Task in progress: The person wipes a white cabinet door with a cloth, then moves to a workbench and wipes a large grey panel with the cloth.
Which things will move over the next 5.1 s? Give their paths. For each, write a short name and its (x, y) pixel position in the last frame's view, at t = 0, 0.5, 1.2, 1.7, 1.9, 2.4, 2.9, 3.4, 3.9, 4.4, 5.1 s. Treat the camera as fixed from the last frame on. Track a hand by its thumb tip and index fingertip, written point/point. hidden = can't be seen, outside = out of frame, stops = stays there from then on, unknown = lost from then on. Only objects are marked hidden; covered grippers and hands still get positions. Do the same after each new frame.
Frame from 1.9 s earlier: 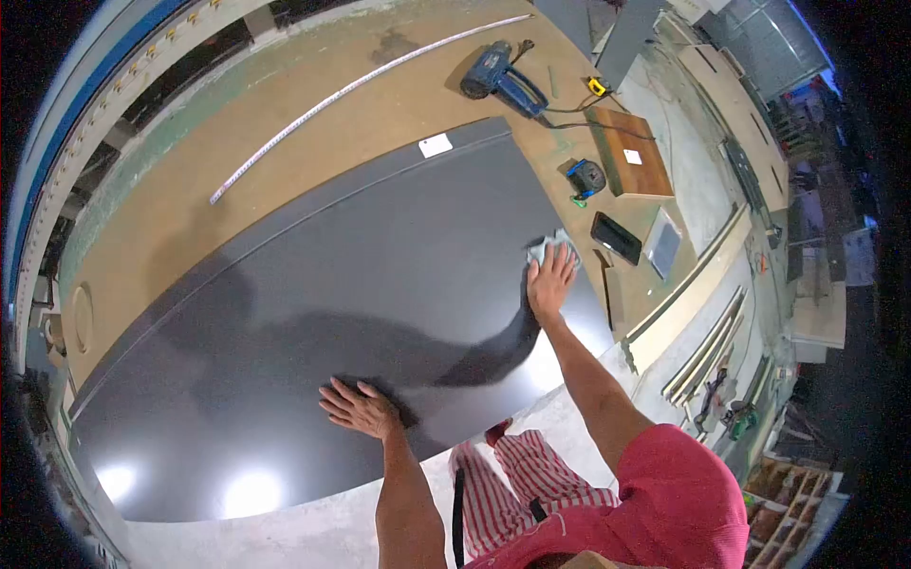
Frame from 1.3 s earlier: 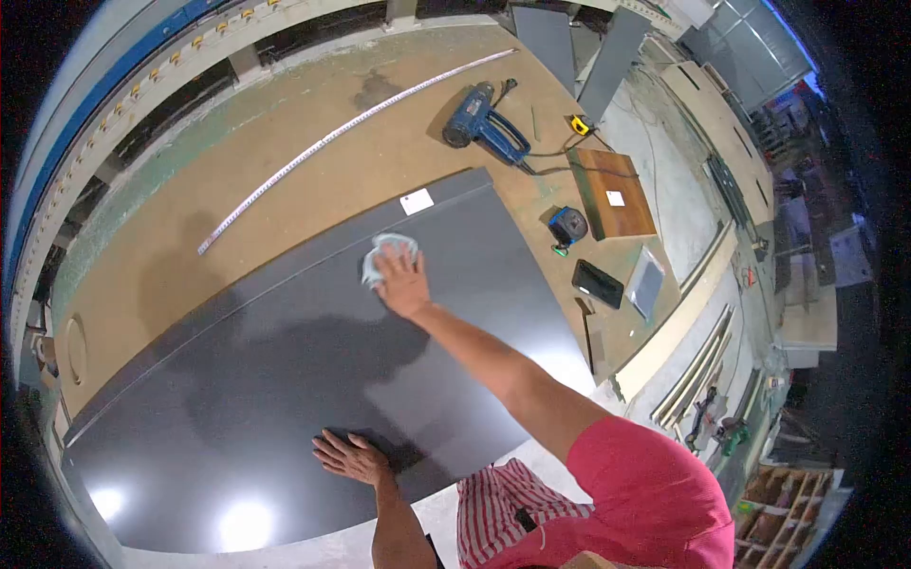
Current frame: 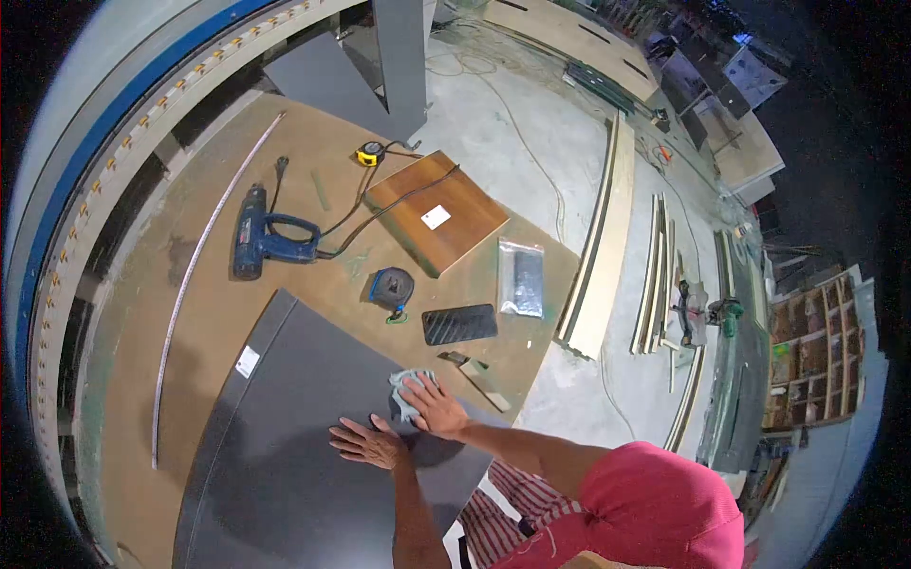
light blue cloth: (411, 393) (475, 420) (449, 451) (462, 462) (443, 417) (462, 465) (431, 412) (464, 401) (491, 418) (473, 421) (444, 410)
right hand: (414, 418)/(402, 388) (478, 444)/(465, 421) (460, 469)/(440, 456) (485, 486)/(454, 475) (458, 439)/(436, 426) (474, 476)/(452, 475) (440, 435)/(423, 421) (466, 415)/(456, 406) (493, 430)/(487, 423) (474, 432)/(464, 423) (446, 421)/(437, 407)

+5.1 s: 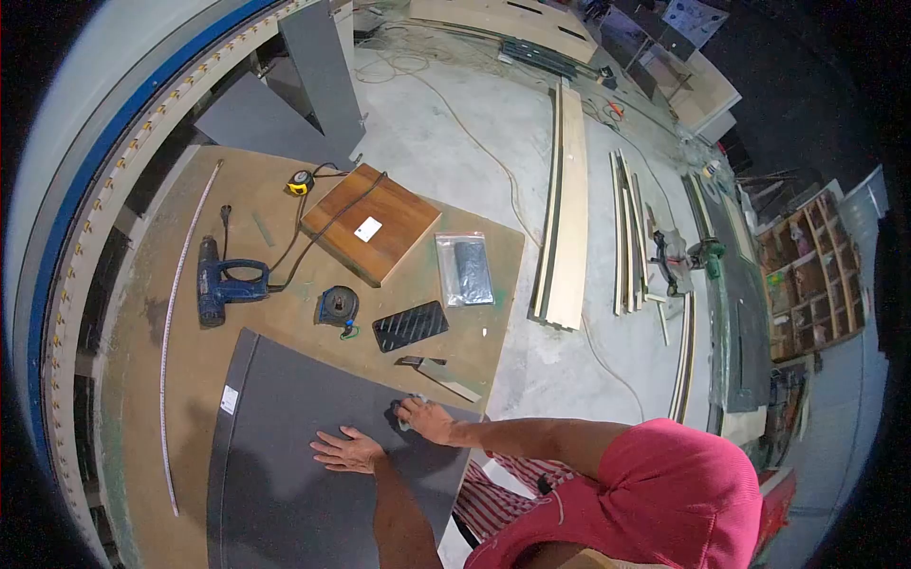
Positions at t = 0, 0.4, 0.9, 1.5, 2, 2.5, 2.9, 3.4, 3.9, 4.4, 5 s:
light blue cloth: (407, 411) (432, 437) (409, 444) (364, 405) (330, 391) (342, 460) (287, 418) (274, 374) (260, 472) (230, 372) (213, 510)
left hand: (340, 429)/(318, 433) (340, 430)/(317, 434) (340, 431)/(316, 434) (282, 465)/(264, 465) (254, 498)/(246, 510) (252, 505)/(251, 523) (250, 508)/(249, 525) (245, 503)/(245, 521) (247, 505)/(247, 523) (247, 504)/(246, 522) (257, 497)/(248, 517)
right hand: (411, 422)/(399, 410) (433, 449)/(422, 445) (404, 458)/(399, 449) (359, 415)/(353, 405) (325, 400)/(321, 390) (344, 475)/(335, 463) (299, 442)/(275, 421) (277, 396)/(261, 373) (265, 479)/(257, 476) (236, 388)/(218, 372) (226, 518)/(209, 516)

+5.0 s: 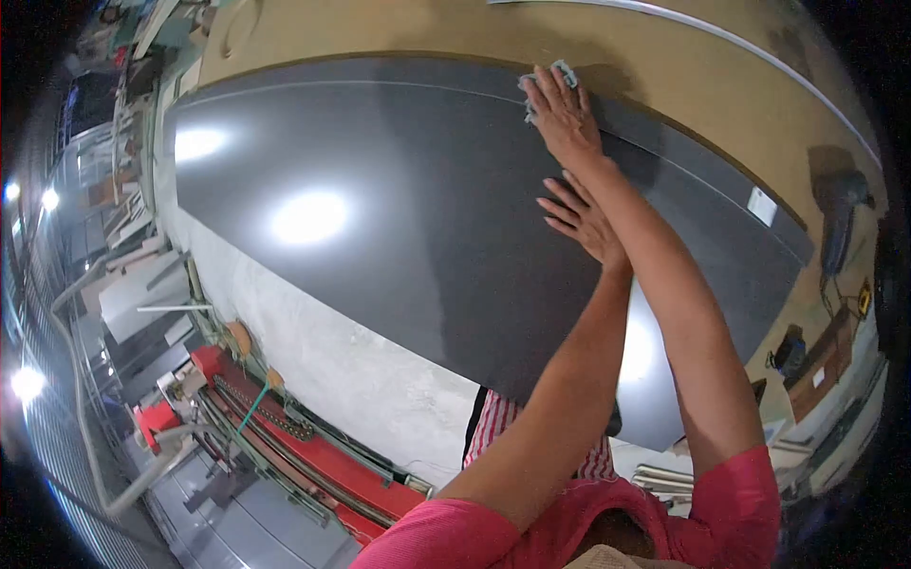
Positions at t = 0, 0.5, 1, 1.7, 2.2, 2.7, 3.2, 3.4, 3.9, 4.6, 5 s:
light blue cloth: (548, 90) (550, 81) (562, 84) (336, 66) (383, 64) (316, 101) (288, 111) (291, 110) (300, 106) (311, 64) (268, 70)
left hand: (599, 188)/(562, 171) (597, 212)/(579, 172) (282, 200)/(271, 205) (278, 199)/(269, 208) unknown
right hand: (536, 113)/(529, 79) (542, 106)/(527, 68) (557, 109)/(540, 69) (328, 91)/(326, 65) (379, 80)/(373, 58) (309, 112)/(313, 93) (286, 123)/(284, 107) unknown

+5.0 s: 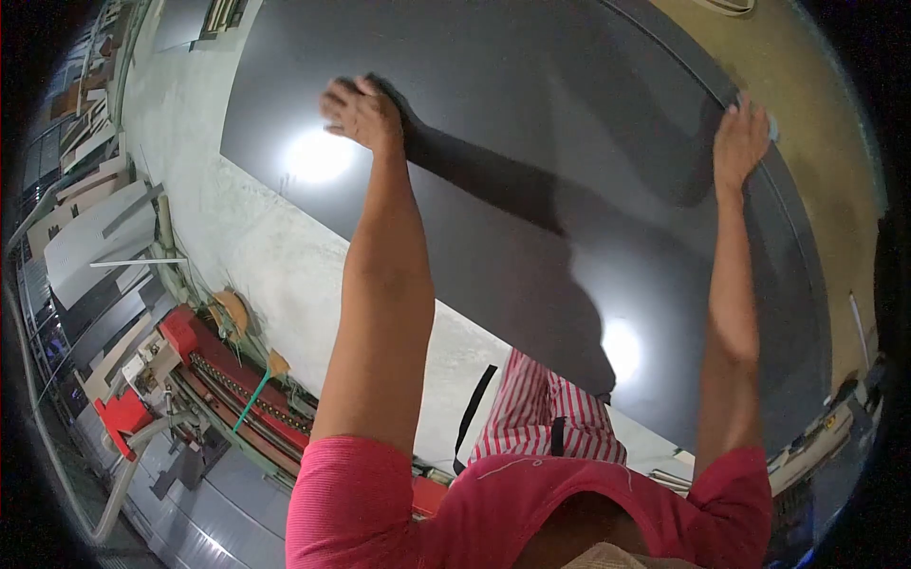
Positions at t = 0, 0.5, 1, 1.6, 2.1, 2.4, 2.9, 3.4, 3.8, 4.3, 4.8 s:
light blue cloth: (759, 125) (684, 202) (659, 292) (546, 181) (560, 186) (560, 185) (562, 188) (552, 196) (507, 153) (616, 211) (607, 192)
left hand: (364, 79)/(335, 84) (341, 80)/(312, 94) (309, 130)/(291, 112) (321, 139)/(302, 123) stops
right hand: (732, 107)/(747, 91) (656, 211)/(672, 183) (637, 268)/(668, 270) (491, 189)/(520, 162) (506, 191)/(530, 165) (507, 186)/(533, 170) (510, 187)/(533, 169) (512, 204)/(534, 183) (477, 168)/(509, 144) (566, 180)/(614, 180) (573, 201)/(595, 179)

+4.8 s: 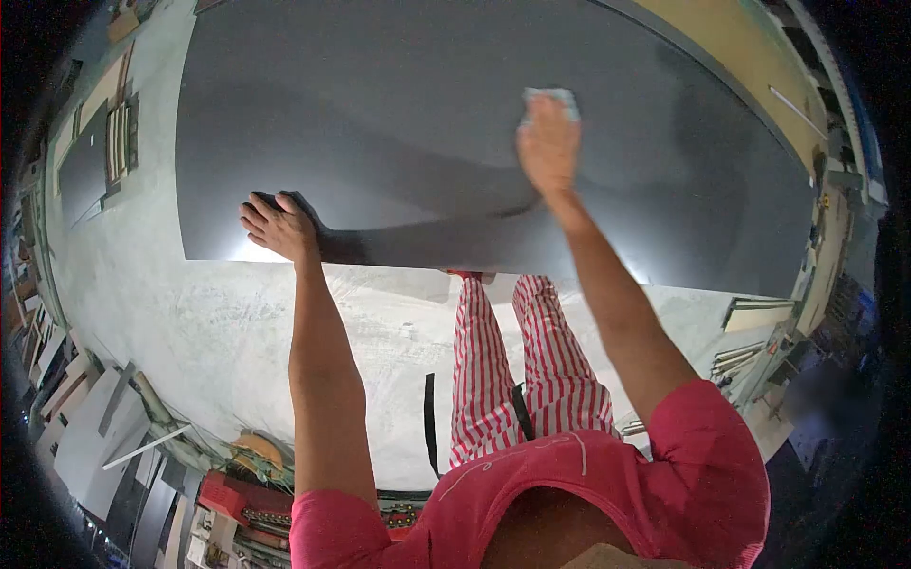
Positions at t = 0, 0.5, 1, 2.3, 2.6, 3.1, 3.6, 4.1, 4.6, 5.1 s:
light blue cloth: (551, 105) (698, 258) (665, 88) (241, 119) (243, 123) (236, 124) (249, 111) (188, 133) (185, 125) (157, 134)
left hand: (279, 194)/(251, 195) (274, 207)/(247, 219) (277, 180)/(250, 198) unknown
right hand: (529, 129)/(536, 101) (698, 234)/(707, 249) (651, 67)/(674, 76) (241, 158)/(225, 130) (243, 156)/(226, 132) (240, 154)/(223, 130) (245, 134)/(242, 106) (176, 141)/(187, 112) (178, 130)/(190, 103) (154, 141)/(157, 115)

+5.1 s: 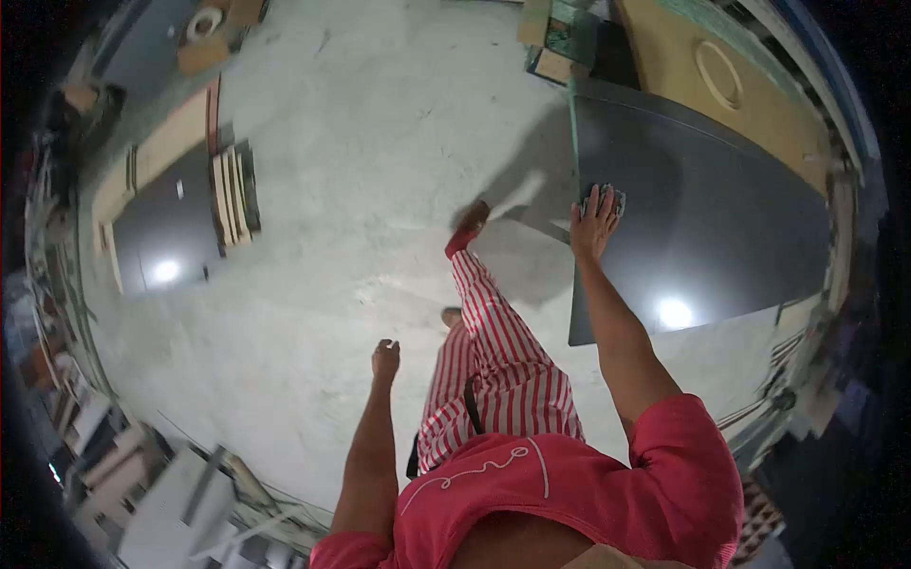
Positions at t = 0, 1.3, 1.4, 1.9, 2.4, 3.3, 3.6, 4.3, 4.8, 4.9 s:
light blue cloth: (605, 203) (551, 187) (567, 236) (571, 240) (557, 219) (657, 211) (645, 320) (624, 385) (617, 404) (615, 408)
large dark grey panel: (697, 220) (743, 210) (749, 252) (750, 262) (751, 266) (721, 246) (720, 242) (719, 244) (724, 257) (726, 258)
left hand: (398, 341)/(390, 339) (639, 48)/(607, 55) (654, 103)/(618, 107) (660, 123)/(617, 123) (661, 113)/(613, 110) (620, 77)/(596, 78) (624, 102)/(600, 96) (631, 143)/(623, 116) (592, 318)/(625, 301) (589, 314)/(624, 300)
right hand: (578, 205)/(602, 187) (588, 215)/(567, 183) (600, 268)/(588, 234) (600, 267)/(588, 243) (586, 248)/(574, 228) (637, 187)/(665, 190) (643, 290)/(660, 308) (629, 361)/(640, 375) unknown

